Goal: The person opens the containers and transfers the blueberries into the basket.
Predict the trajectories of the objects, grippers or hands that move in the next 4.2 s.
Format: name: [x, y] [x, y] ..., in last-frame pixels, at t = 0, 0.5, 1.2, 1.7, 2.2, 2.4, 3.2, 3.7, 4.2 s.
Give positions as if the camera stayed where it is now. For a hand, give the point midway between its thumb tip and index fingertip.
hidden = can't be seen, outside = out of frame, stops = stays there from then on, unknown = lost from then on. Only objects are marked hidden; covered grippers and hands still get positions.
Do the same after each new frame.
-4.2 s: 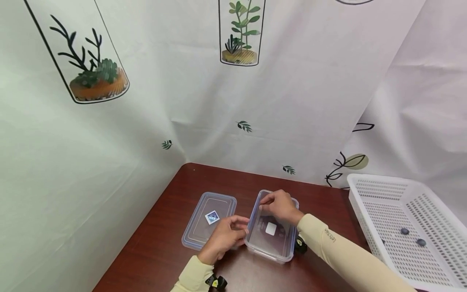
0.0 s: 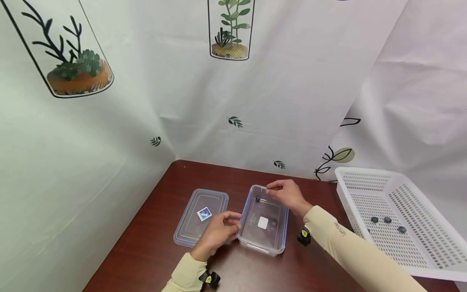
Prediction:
blueberry: [258, 199] [258, 199] [254, 204] [253, 206] [256, 196] [260, 192] [321, 180] [364, 186] hidden
right hand: [264, 192] [255, 199] [251, 203] [250, 207] [253, 199] [259, 193] [320, 180] [365, 186] unknown

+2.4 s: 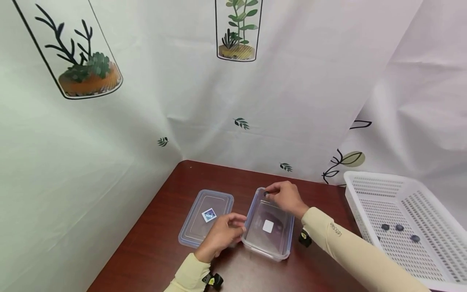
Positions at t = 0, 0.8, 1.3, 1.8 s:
blueberry: [266, 195] [328, 184] [375, 192] hidden
right hand: [264, 196] [328, 184] [375, 191] unknown

